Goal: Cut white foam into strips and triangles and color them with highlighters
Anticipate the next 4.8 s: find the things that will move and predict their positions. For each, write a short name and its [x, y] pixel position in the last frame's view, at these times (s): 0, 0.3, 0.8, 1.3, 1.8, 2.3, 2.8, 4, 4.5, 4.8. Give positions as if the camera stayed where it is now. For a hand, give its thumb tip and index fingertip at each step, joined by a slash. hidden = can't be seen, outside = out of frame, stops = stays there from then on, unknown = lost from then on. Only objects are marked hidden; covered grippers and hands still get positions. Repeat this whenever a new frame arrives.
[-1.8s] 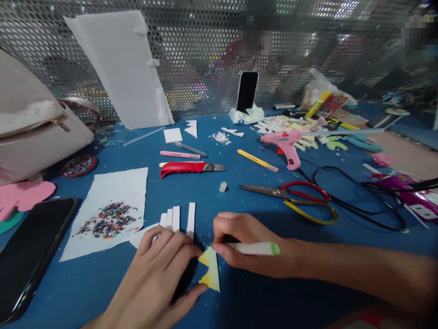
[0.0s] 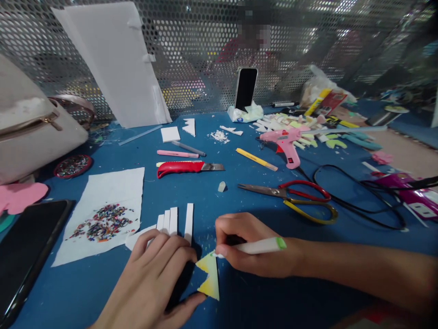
white highlighter with green end: [253, 248] [251, 253] [255, 270] [261, 279] [264, 268] [255, 252] [263, 269] [264, 280] [258, 274] [257, 270]
right hand: [217, 250]/[228, 253] [215, 255]/[226, 254] [217, 273]/[229, 271] [222, 282]/[234, 281] [223, 273]/[239, 276] [221, 254]/[234, 260] [225, 271]/[242, 273] [223, 283]/[238, 284] [221, 277]/[231, 277] [219, 277]/[233, 275]

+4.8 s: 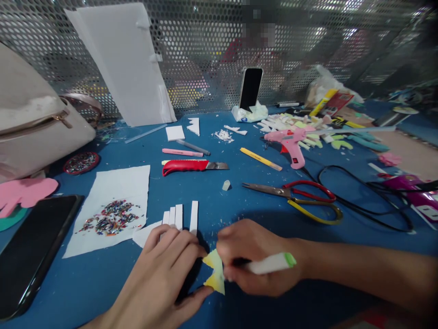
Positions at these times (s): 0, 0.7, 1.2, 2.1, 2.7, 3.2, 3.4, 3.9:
white highlighter with green end: [262, 267] [267, 268] [265, 264] [285, 215] [291, 227] [283, 234] [281, 235] [287, 234]
yellow zigzag foam piece: [216, 272] [217, 271] [216, 272] [207, 200] [210, 189] stops
white foam strip: [194, 219] [194, 219] [194, 219] [194, 219] [194, 219] [194, 219] [191, 222] [208, 250]
left hand: [207, 277]/[206, 260] [210, 277]/[208, 261] [211, 275]/[207, 259] [199, 201]/[209, 194] [206, 183]/[214, 173] [192, 258]/[215, 206] [187, 245]/[210, 203] [216, 276]/[219, 230]
right hand: [225, 272]/[238, 271] [226, 275]/[241, 276] [227, 272]/[242, 274] [257, 194]/[254, 214] [263, 206]/[259, 223] [250, 217]/[250, 233] [248, 219]/[249, 234] [253, 215]/[246, 227]

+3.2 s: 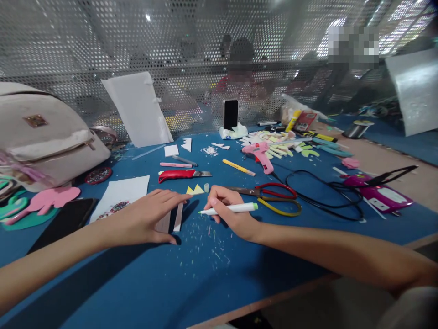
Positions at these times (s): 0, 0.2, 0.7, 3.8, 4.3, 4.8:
white highlighter with green end: [230, 209] [229, 210] [232, 209] [216, 217] [216, 209] [217, 216]
white foam strip: [179, 217] [178, 216] [189, 236] stops
left hand: [176, 240]/[192, 198] [173, 232]/[189, 197] [192, 251]/[195, 216] unknown
right hand: [207, 198]/[211, 212] [207, 200]/[211, 213] [209, 197]/[209, 208] [191, 221]/[190, 231] [196, 204]/[194, 219] [191, 214]/[192, 226]

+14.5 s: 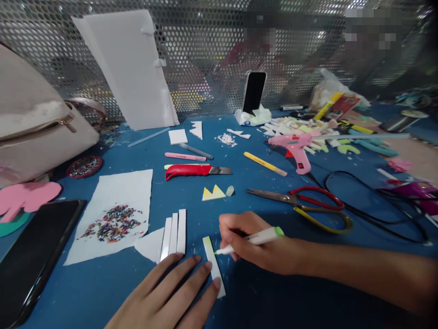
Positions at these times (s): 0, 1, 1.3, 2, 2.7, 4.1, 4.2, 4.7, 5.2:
white highlighter with green end: [251, 240] [257, 265] [258, 265] [258, 269] [236, 233] [245, 247] [245, 243] [247, 246] [248, 252]
left hand: [208, 317]/[220, 286] [208, 319]/[219, 285] [205, 313]/[218, 287] [210, 317]/[217, 287] [198, 305]/[217, 286] [201, 312]/[216, 287] [197, 308]/[217, 288] [202, 307]/[216, 284] [202, 310]/[217, 287]
right hand: [221, 233]/[233, 249] [226, 268]/[247, 270] [226, 270]/[248, 274] [227, 278]/[247, 276] [206, 232]/[222, 240] [215, 248]/[239, 251] [215, 243]/[239, 248] [216, 250]/[239, 255] [217, 257]/[238, 263]

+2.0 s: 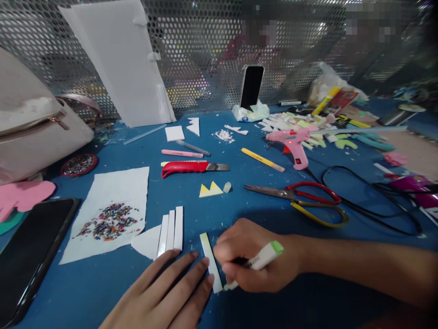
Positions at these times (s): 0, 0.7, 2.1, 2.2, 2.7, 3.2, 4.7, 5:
white highlighter with green end: [255, 264] [233, 228] [241, 242] [241, 238] [243, 241] [245, 247] [235, 230] [236, 229]
left hand: [207, 311]/[214, 282] [195, 300]/[214, 281] [198, 307]/[214, 282] [194, 303]/[215, 283] [199, 302]/[213, 279] [199, 305]/[214, 282] [195, 303]/[216, 283] [203, 311]/[216, 281]
right hand: [224, 273]/[244, 270] [203, 228]/[219, 236] [212, 244]/[236, 247] [211, 239]/[236, 244] [212, 246]/[235, 250] [213, 253]/[235, 259] [203, 231]/[221, 236] [204, 225]/[223, 236]

